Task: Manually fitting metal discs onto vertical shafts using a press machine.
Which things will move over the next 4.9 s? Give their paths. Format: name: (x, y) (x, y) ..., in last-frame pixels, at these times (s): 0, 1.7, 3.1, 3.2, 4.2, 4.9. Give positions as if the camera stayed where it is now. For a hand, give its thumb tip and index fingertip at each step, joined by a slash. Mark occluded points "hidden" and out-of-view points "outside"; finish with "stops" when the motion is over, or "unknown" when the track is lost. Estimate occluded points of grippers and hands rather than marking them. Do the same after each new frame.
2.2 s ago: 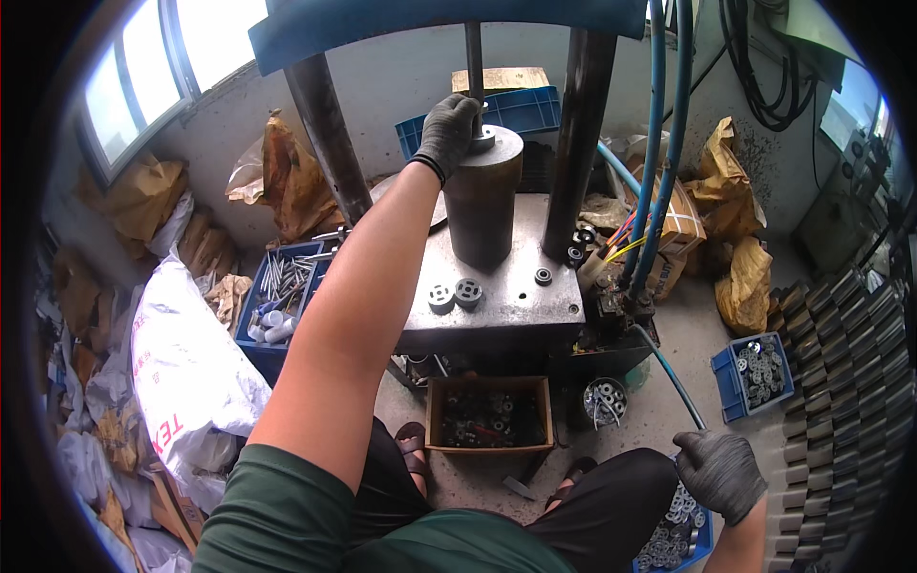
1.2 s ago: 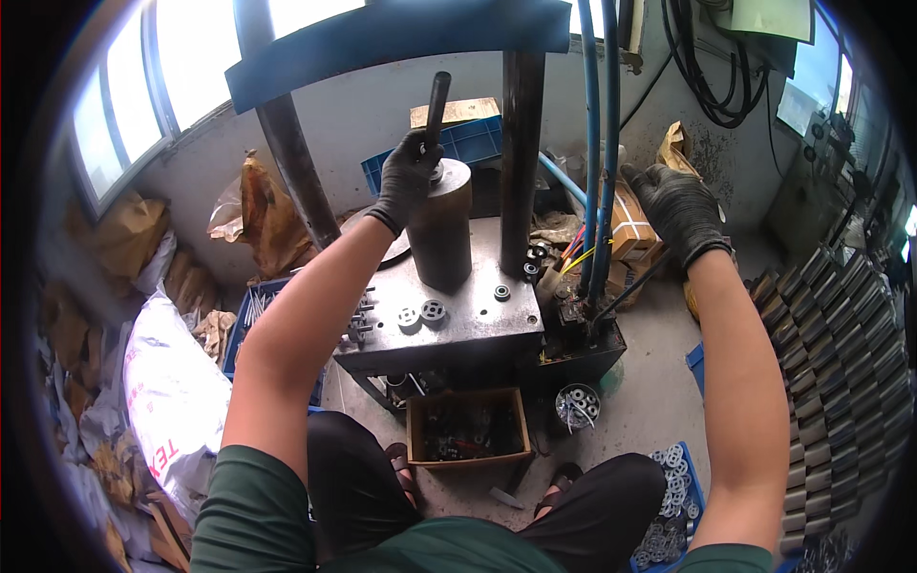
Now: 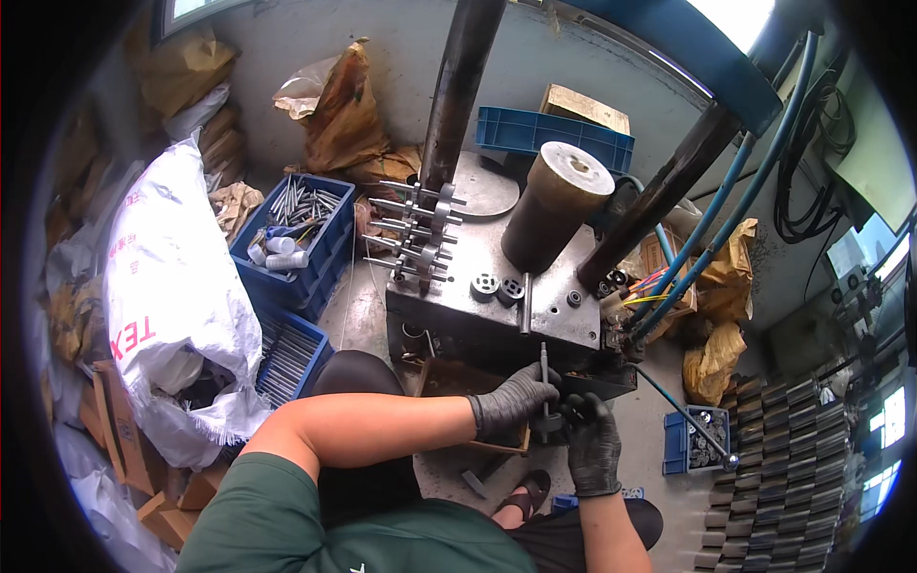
steel shaft with fitted disc: (547, 411) (410, 234) stops
left hand: (562, 389)/(560, 384) (396, 225)/(398, 225) (577, 366)/(576, 354) (578, 369)/(577, 358) (545, 314)/(549, 302) (280, 385)/(277, 381)
right hand: (604, 414)/(600, 394) (548, 399)/(526, 397) (470, 426)/(469, 408) (473, 425)/(472, 408) (499, 437)/(496, 421) (590, 422)/(584, 414)

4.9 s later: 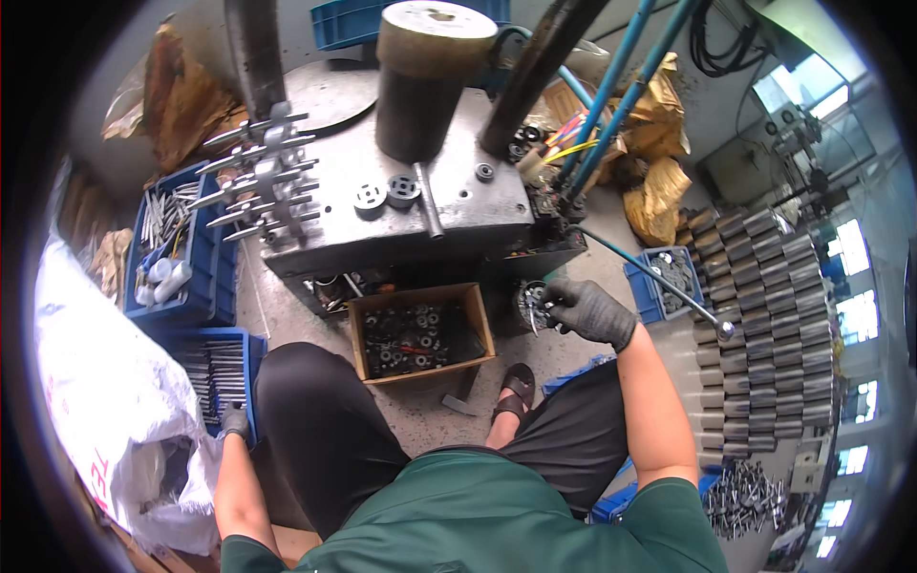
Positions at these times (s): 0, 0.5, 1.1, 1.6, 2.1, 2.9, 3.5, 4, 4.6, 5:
steel shaft: hidden hidden hidden hidden (514, 293) (517, 303) (514, 290) (523, 279) (516, 245) (435, 183)
small metal washer: hidden hidden hidden (520, 211) (535, 223) (555, 240) (545, 245) (543, 247) (511, 246) hidden
left hand: (237, 402)/(234, 399) (275, 366)/(272, 359) (232, 369)/(229, 356) (279, 234)/(281, 215) (511, 323)/(510, 315) (509, 327)/(515, 320) (507, 317)/(513, 311) (509, 316)/(515, 304) (492, 285)/(494, 267) (391, 219)/(385, 198)
right hand: (552, 311)/(542, 304) (544, 313)/(534, 306) (539, 304)/(528, 294) (521, 222)/(519, 210) (568, 220)/(556, 222) (563, 249)/(555, 227) (561, 243)/(546, 225) (557, 241)/(536, 238) (527, 237)/(502, 226) (450, 184)/(447, 170)

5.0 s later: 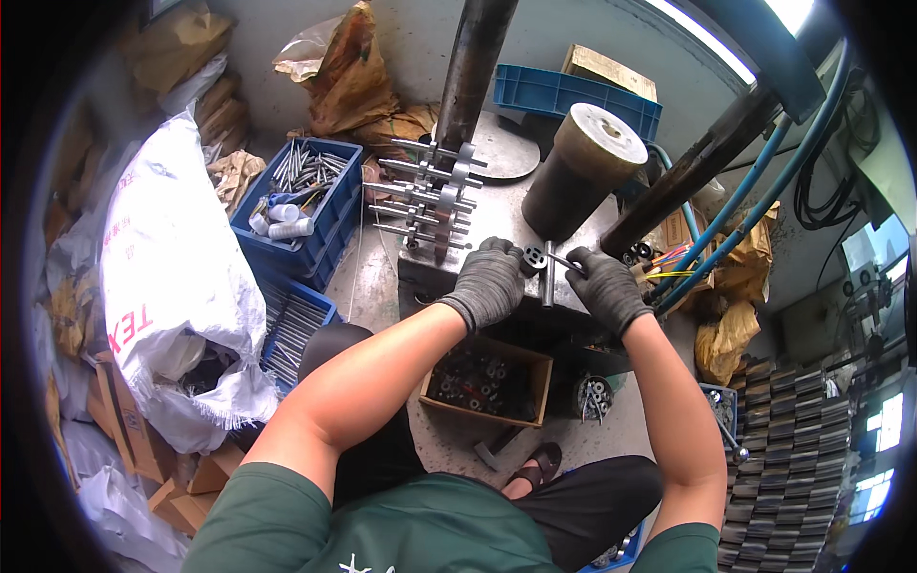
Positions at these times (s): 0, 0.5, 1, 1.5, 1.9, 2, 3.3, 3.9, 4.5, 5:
steel shaft: (563, 262) hidden hidden hidden hidden (571, 313) (634, 425) (611, 373) (554, 359) (559, 335)
perforated metal disc: (533, 259) (529, 263) (545, 264) (560, 265) (572, 266) (585, 270) (647, 379) (650, 347) (651, 270) (647, 143)
small metal washer: hidden hidden hidden hidden hidden hidden hidden hidden (555, 351) (557, 313)
left hand: (518, 276)/(519, 257) (516, 279)/(515, 263) (517, 275)/(516, 260) (534, 277)/(528, 260) (530, 287)/(528, 272) (528, 288)/(526, 274) (551, 303)/(554, 280) (588, 392)/(602, 366) (565, 386)/(567, 381) (567, 339)/(566, 340)
right hand: (575, 268)/(575, 256) (545, 255)/(548, 250) (531, 269)/(548, 253) (546, 267)/(549, 255) (579, 255)/(567, 262) (596, 259)/(582, 263) (642, 393)/(640, 353) (641, 363)/(653, 329) (646, 274)/(666, 259) (647, 152)/(657, 140)

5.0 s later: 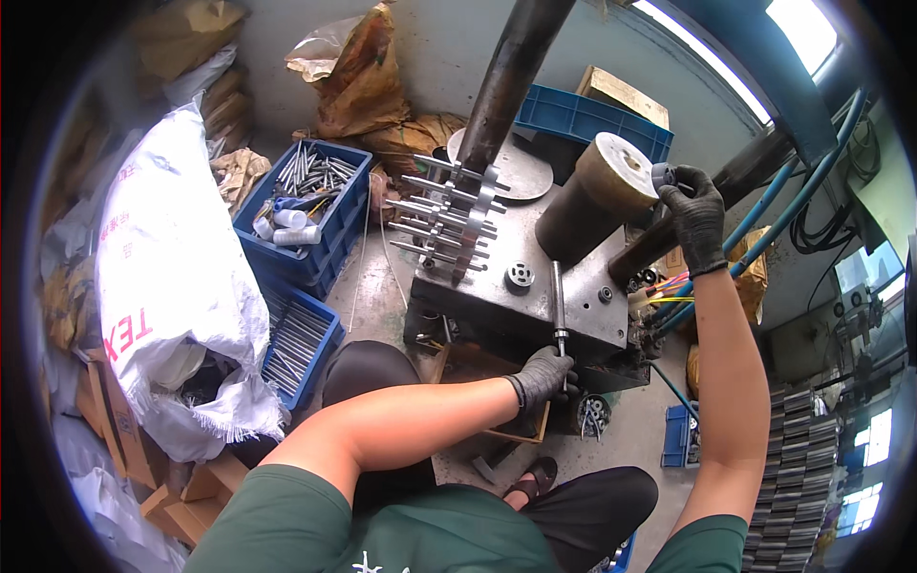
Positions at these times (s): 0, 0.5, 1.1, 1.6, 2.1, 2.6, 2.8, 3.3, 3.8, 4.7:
blue press lever with ball knob: (679, 394) (679, 394) (690, 410) (711, 370) (703, 362) (695, 404) (683, 397) (681, 398) (668, 419) (661, 428)
steel pressing tube: (557, 295) (560, 294) (582, 274) (554, 44) (604, 37) (652, 65) (629, 53) (641, 55) (652, 63) (654, 63)
steel shaft: (562, 355) (563, 351) (564, 347) (616, 129) (614, 122) (634, 133) (620, 117) (627, 112) (636, 119) (637, 119)
perforated metal disc: (662, 176) (633, 157) (638, 163) stops
left hand: (570, 360)/(568, 360) (570, 358)/(558, 337) (566, 356)/(576, 321) (625, 137)/(624, 108) (622, 111)/(625, 94) (633, 127)/(635, 108) (623, 129)/(623, 119) (629, 129)/(622, 125) (639, 133)/(629, 126) (639, 133)/(627, 126)
right hand: (660, 183)/(669, 171) (638, 162)/(653, 156) (717, 451)/(718, 439) (770, 324)/(782, 315) (760, 321)/(760, 322) (719, 422)/(725, 406) (697, 442)/(700, 429) (696, 441)/(702, 426) (671, 479)/(672, 467) (657, 486)/(664, 489)

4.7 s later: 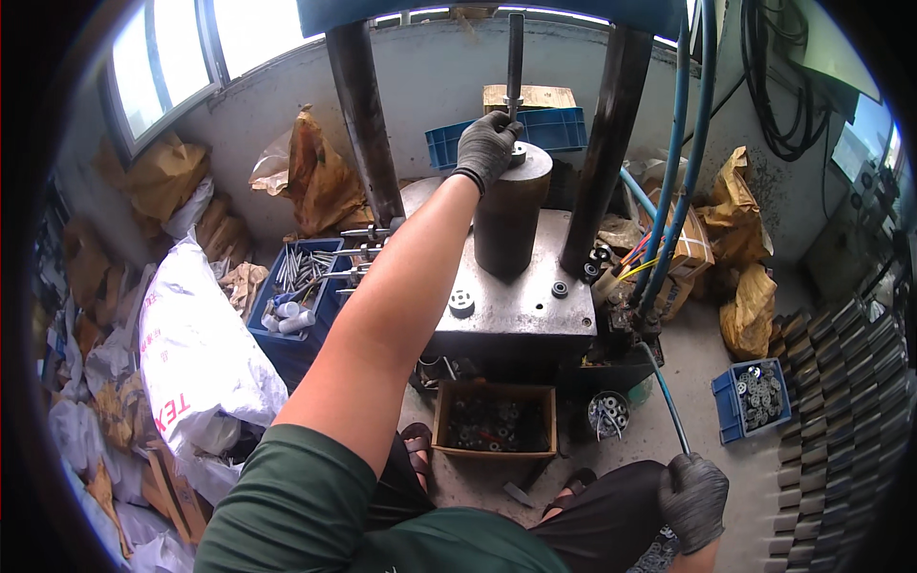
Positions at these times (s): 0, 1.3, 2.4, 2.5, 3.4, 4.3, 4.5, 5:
blue press lever with ball knob: (669, 405) (694, 328) (673, 402) (673, 402) (678, 392) (680, 396) (679, 392) (698, 334)
steel pressing tube: (514, 54) (517, 66) (513, 71) stops
steel shaft: (513, 115) (515, 125) (509, 130) stops
right hand: (668, 472)/(678, 474) (749, 269)/(748, 244) (673, 480)/(678, 473) (673, 479)/(680, 474) (690, 457)/(686, 442) (689, 457)/(685, 447) (691, 454)/(686, 442) (745, 270)/(745, 258)

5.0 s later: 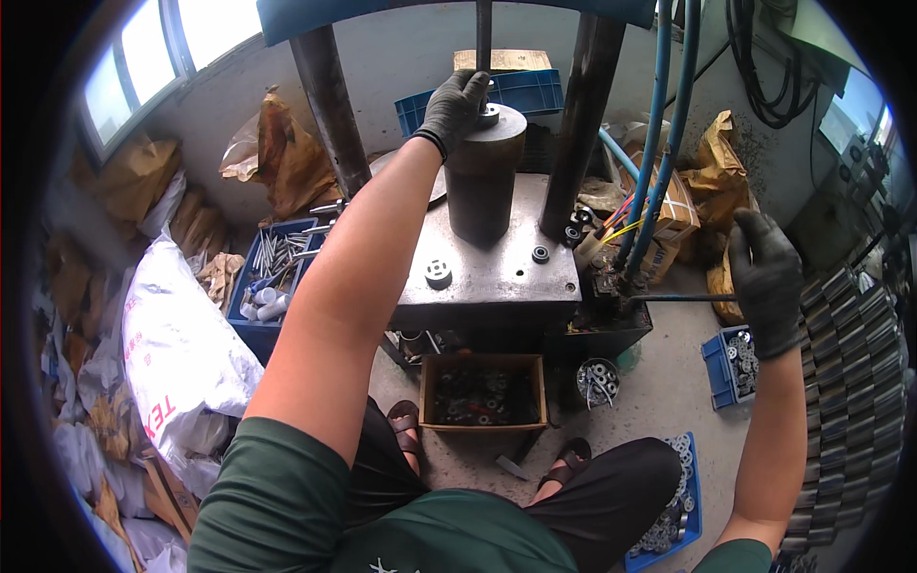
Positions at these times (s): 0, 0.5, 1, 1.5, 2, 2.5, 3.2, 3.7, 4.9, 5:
blue press lever with ball knob: (688, 298) (672, 269) (683, 281) (662, 333) (684, 346) stops
steel pressing tube: (483, 36) (479, 41) (484, 210) (488, 270) stops
steel shaft: (483, 95) (485, 95) (505, 316) (495, 330) (535, 345) (509, 334) (363, 316) (349, 308) (298, 321) (298, 321)
perforated metal disc: (487, 116) (485, 116) (505, 330) (502, 339) (534, 378) (520, 362) (383, 319) (372, 308) (332, 316) (332, 316)
small metal washer: hidden hidden hidden hidden (536, 358) (515, 346) hidden hidden hidden hidden
left hand: (483, 75)/(485, 81) (483, 82)/(482, 77) (493, 263)/(508, 278) (504, 296)/(506, 306) (541, 372)/(549, 345) (519, 363)/(522, 334) (362, 296)/(371, 303) (363, 287)/(362, 296) (333, 418)/(330, 416) (303, 434)/(303, 434)
right hand: (737, 230)/(737, 217) (713, 174)/(718, 171) (725, 209)/(730, 202) (653, 383)/(657, 361) (517, 399)/(522, 366) (507, 402)/(519, 368) (557, 370)/(527, 371) (578, 377)/(541, 369) (624, 401)/(621, 396) (599, 396)/(595, 391)

